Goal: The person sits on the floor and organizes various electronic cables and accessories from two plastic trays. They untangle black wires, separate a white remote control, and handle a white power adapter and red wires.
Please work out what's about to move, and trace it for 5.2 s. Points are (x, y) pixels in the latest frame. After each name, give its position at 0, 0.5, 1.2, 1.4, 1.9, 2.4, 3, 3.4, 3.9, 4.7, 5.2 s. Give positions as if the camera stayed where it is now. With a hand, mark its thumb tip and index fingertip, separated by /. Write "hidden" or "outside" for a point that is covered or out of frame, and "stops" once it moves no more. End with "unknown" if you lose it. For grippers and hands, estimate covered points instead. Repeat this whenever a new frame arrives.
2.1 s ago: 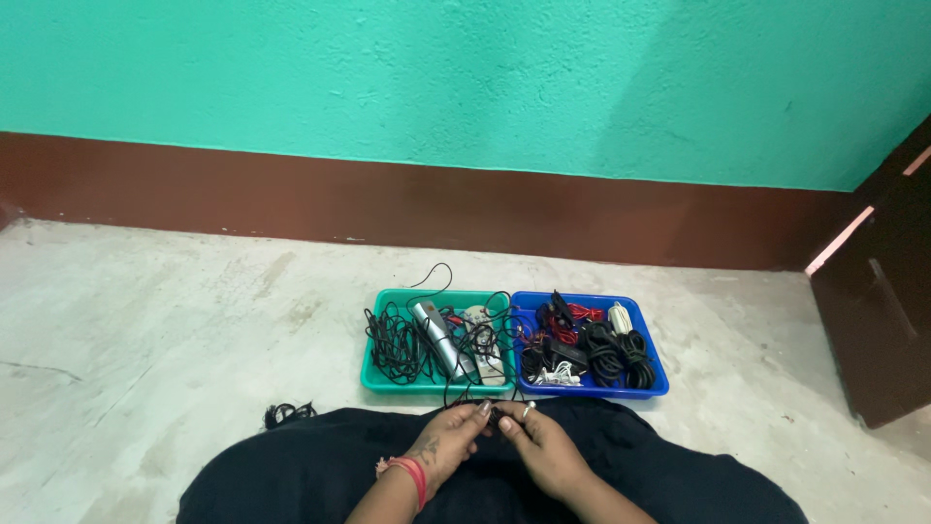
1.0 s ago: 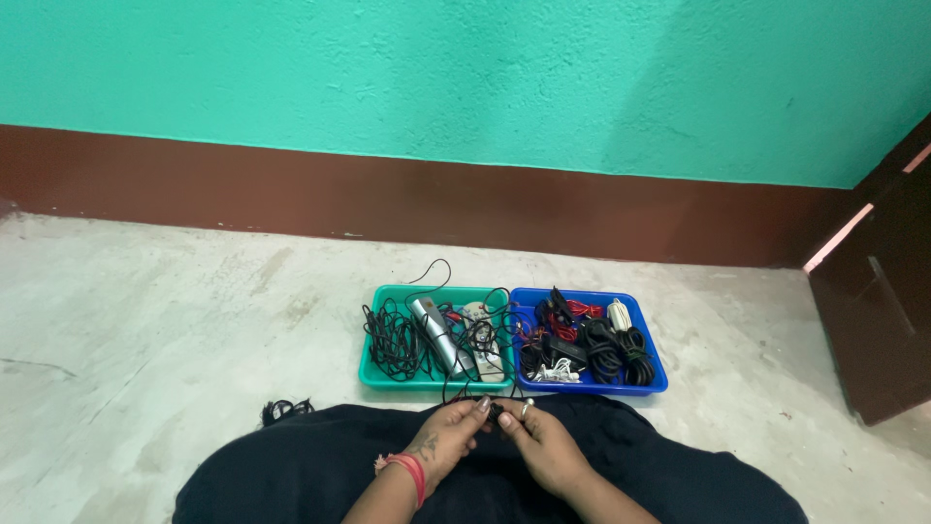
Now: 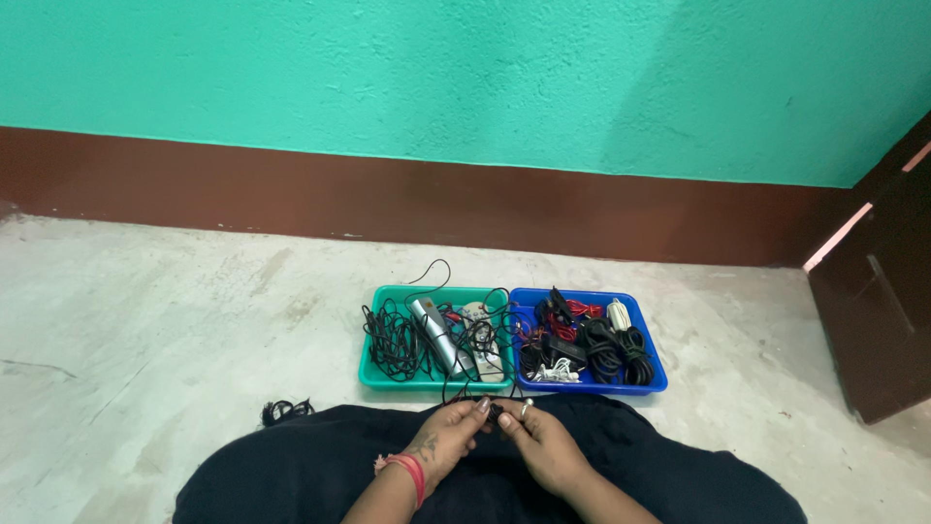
small black coiled cable bundle: (493, 415) (493, 411) (486, 374) (484, 364) (485, 357) (476, 353) (473, 362) (472, 356) (469, 348) (473, 355) (465, 355)
left hand: (487, 405)/(497, 423) (484, 400)/(495, 419) (479, 370)/(473, 381) (472, 359)/(475, 375) (467, 343)/(482, 366) (457, 339)/(479, 362) (466, 372)/(473, 389) (464, 362)/(464, 367) (462, 353)/(458, 347) (464, 363)/(470, 343) (459, 362)/(463, 339)
right hand: (501, 419)/(487, 408) (501, 415)/(487, 404) (495, 375)/(484, 358) (492, 365)/(480, 357) (496, 361)/(481, 342) (488, 359)/(483, 354) (482, 360)/(476, 375) (482, 361)/(479, 377) (482, 355)/(477, 388) (480, 365)/(471, 382) (475, 373)/(475, 379)

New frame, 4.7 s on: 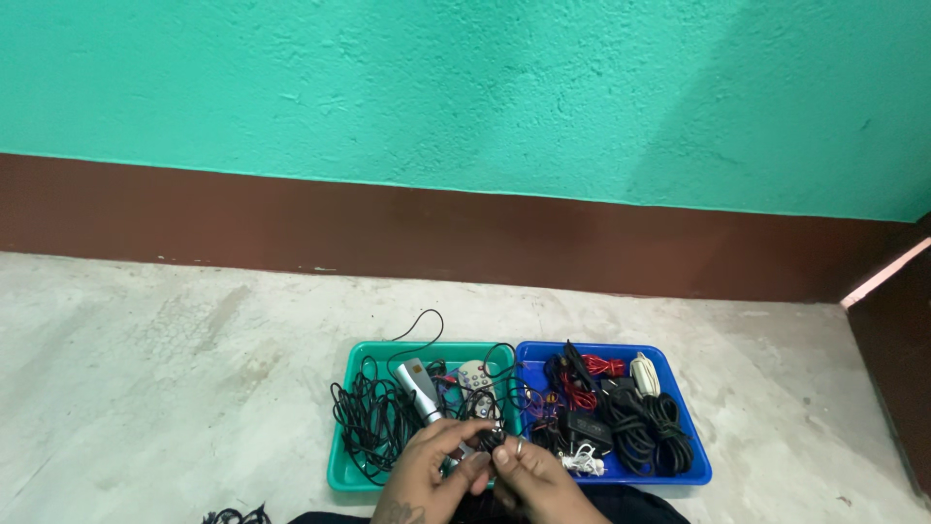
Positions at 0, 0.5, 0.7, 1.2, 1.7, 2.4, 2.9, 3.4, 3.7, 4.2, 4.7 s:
small black coiled cable bundle: (492, 440) (480, 436) (467, 435) (498, 462) (488, 439) (490, 436) (481, 456) (485, 451) (481, 439) stops
left hand: (482, 460)/(487, 426) (475, 457)/(479, 421) (464, 454)/(464, 420) (486, 480)/(495, 456) (484, 450)/(496, 438) (479, 452)/(484, 431) (470, 437)/(476, 468) (475, 444)/(479, 437) (471, 446)/(478, 424) (459, 440)/(488, 430) (464, 429)/(482, 426)
right hand: (500, 451)/(488, 471) (492, 456)/(491, 460) (493, 479)/(491, 461) (521, 455)/(502, 444) (507, 440)/(497, 437) (495, 459)/(501, 442) (487, 479)/(491, 453) (501, 456)/(502, 448) (503, 447)/(491, 431) (495, 466)/(492, 456) (499, 460)/(501, 448)

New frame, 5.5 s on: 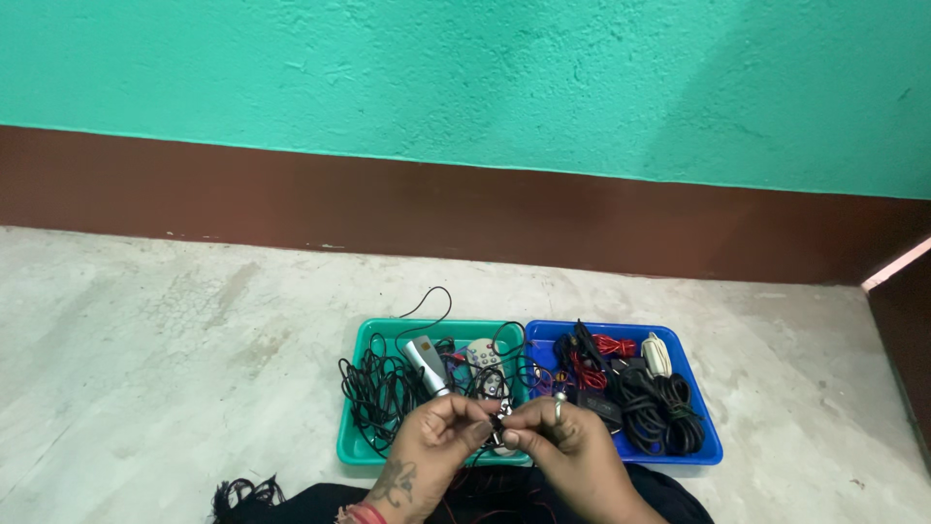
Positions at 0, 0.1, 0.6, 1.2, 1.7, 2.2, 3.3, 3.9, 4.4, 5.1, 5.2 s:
small black coiled cable bundle: (493, 429) (493, 430) (495, 435) (494, 428) (490, 419) (571, 357) hidden (548, 363) stops
thin red wire: hidden hidden hidden hidden hidden (479, 496) (479, 496) (479, 496) (479, 496) (509, 489) (514, 460)
loose tangled black cable: (487, 381) (487, 381) (487, 381) (487, 381) (487, 381) (490, 401) (468, 388) (406, 380) (439, 400) (444, 383) (444, 383)
left hand: (487, 425)/(488, 419) (487, 427)/(486, 415) (490, 435)/(488, 421) (487, 421)/(473, 403) (493, 429)/(479, 404) (484, 403)/(486, 406) (449, 381)/(459, 376) (384, 356)/(385, 345) (406, 377)/(387, 370) (485, 423)/(494, 400) (495, 428)/(502, 432)
right hand: (512, 436)/(507, 431) (511, 439)/(501, 431) (513, 450)/(503, 434) (513, 427)/(511, 415) (506, 434)/(503, 412) (595, 357)/(587, 349) (473, 381)/(471, 364) (546, 430)/(538, 394) (516, 438)/(509, 397) (506, 479)/(495, 470) (518, 445)/(510, 430)

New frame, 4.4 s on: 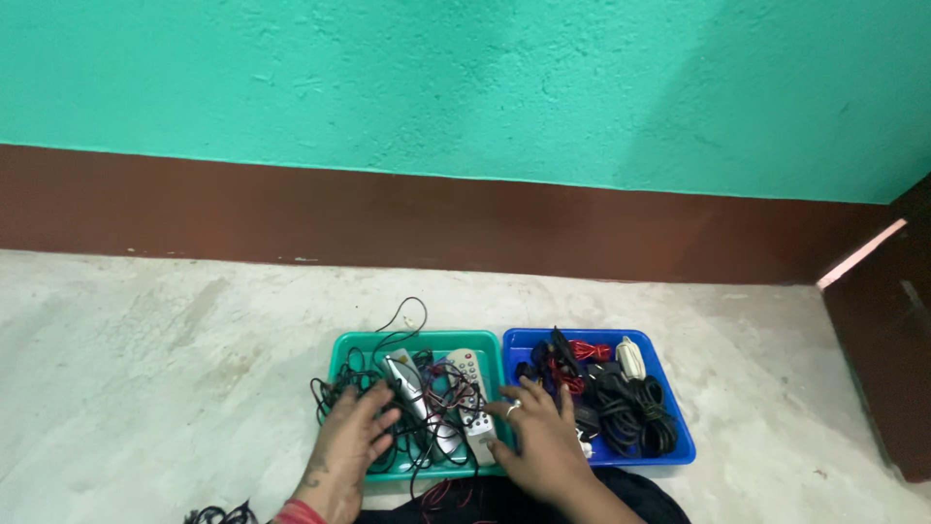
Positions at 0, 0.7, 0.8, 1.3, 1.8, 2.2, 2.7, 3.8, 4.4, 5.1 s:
thin red wire: (439, 498) (482, 494) (486, 464) (467, 391) (543, 406) (466, 447) (496, 403) (478, 440) (479, 415) (472, 424)
loose tangled black cable: (415, 412) (420, 388) stops
left hand: (382, 390)/(361, 383) (462, 433)/(470, 409) (471, 438)/(478, 441) (404, 381)/(416, 396) (443, 425)/(441, 426) (461, 436)/(461, 428) (465, 438)/(467, 453) (462, 443)/(473, 440) (469, 448)/(471, 444) (448, 411)/(451, 412)
right hand: (493, 446)/(486, 406) (484, 489)/(472, 480) (495, 453)/(487, 439) (540, 382)/(528, 391) (705, 327)/(700, 336) (461, 481)/(451, 417) (539, 385)/(525, 394) (480, 449)/(482, 436) (491, 421)/(499, 416) (459, 441)/(469, 427)

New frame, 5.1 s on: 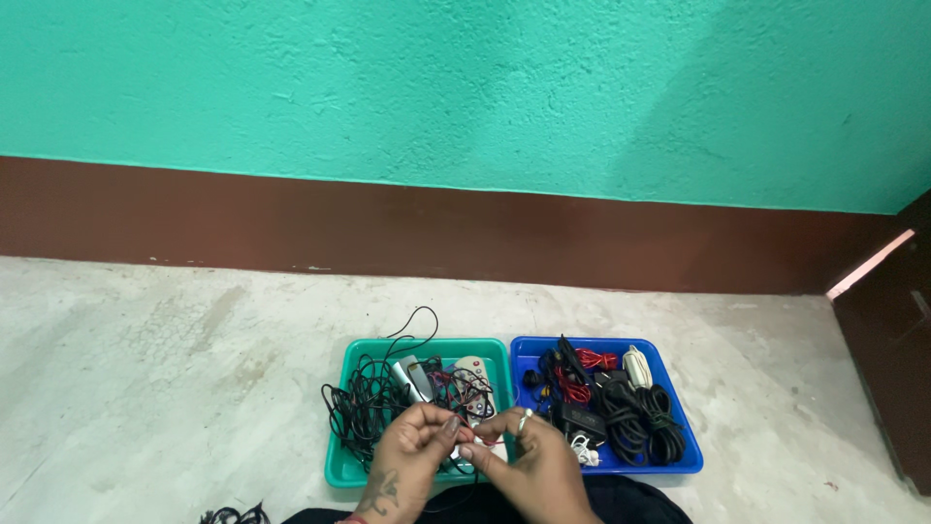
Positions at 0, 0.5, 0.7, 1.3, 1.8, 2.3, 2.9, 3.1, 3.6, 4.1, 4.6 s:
left hand: (455, 421)/(458, 422) (451, 426)/(456, 428) (454, 428)/(458, 430) (455, 430)/(457, 428) (454, 424)/(458, 420) (452, 422)/(460, 412) (450, 422)/(457, 412) (450, 419)/(457, 413) (449, 426)/(459, 414) (457, 421)/(461, 399) (448, 418)/(457, 417)
right hand: (466, 451)/(476, 438) (470, 463)/(480, 437) (473, 459)/(480, 437) (470, 453)/(478, 443) (469, 451)/(471, 447) (478, 443)/(472, 436) (473, 447)/(469, 441) (474, 441)/(472, 446) (471, 452)/(468, 448) (486, 452)/(486, 449) (472, 456)/(463, 448)

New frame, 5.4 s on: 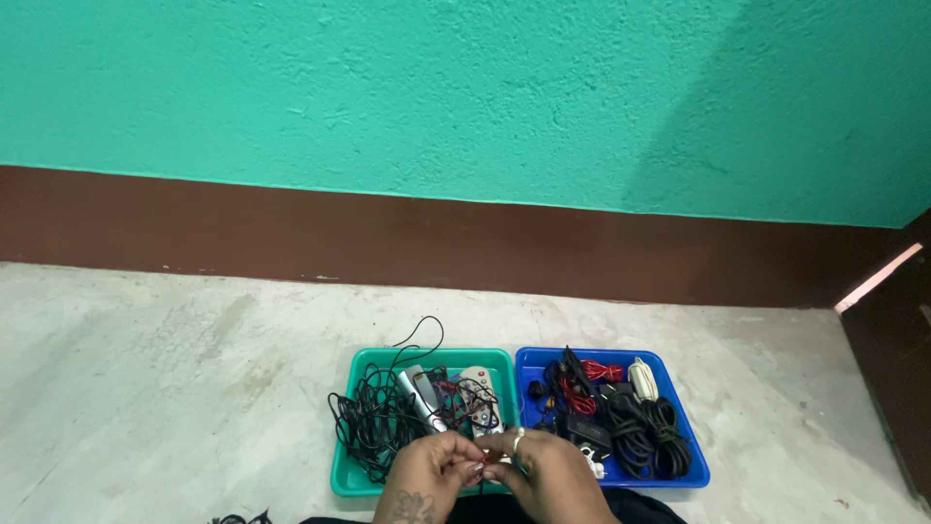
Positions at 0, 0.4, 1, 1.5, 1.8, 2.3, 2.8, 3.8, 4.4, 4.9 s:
thin red wire: (483, 457) (476, 461) (480, 457) (486, 459) (481, 477) (491, 457) (480, 444) (465, 463) (465, 457) (472, 465)
left hand: (473, 465)/(481, 458) (468, 465)/(466, 453) (473, 460)/(474, 454) (479, 469)/(481, 451) (486, 488)/(494, 484) (484, 475)/(489, 479) (471, 448)/(476, 450) (463, 445)/(469, 443) (455, 437)/(465, 436) (470, 466)/(475, 476)
right hand: (486, 474)/(475, 439) (488, 474)/(478, 455) (491, 467)/(489, 460) (503, 464)/(495, 451) (489, 488)/(487, 483) (505, 450)/(509, 436) (491, 449)/(483, 437) (470, 472)/(467, 455) (479, 477)/(480, 464) (476, 478)/(472, 455)

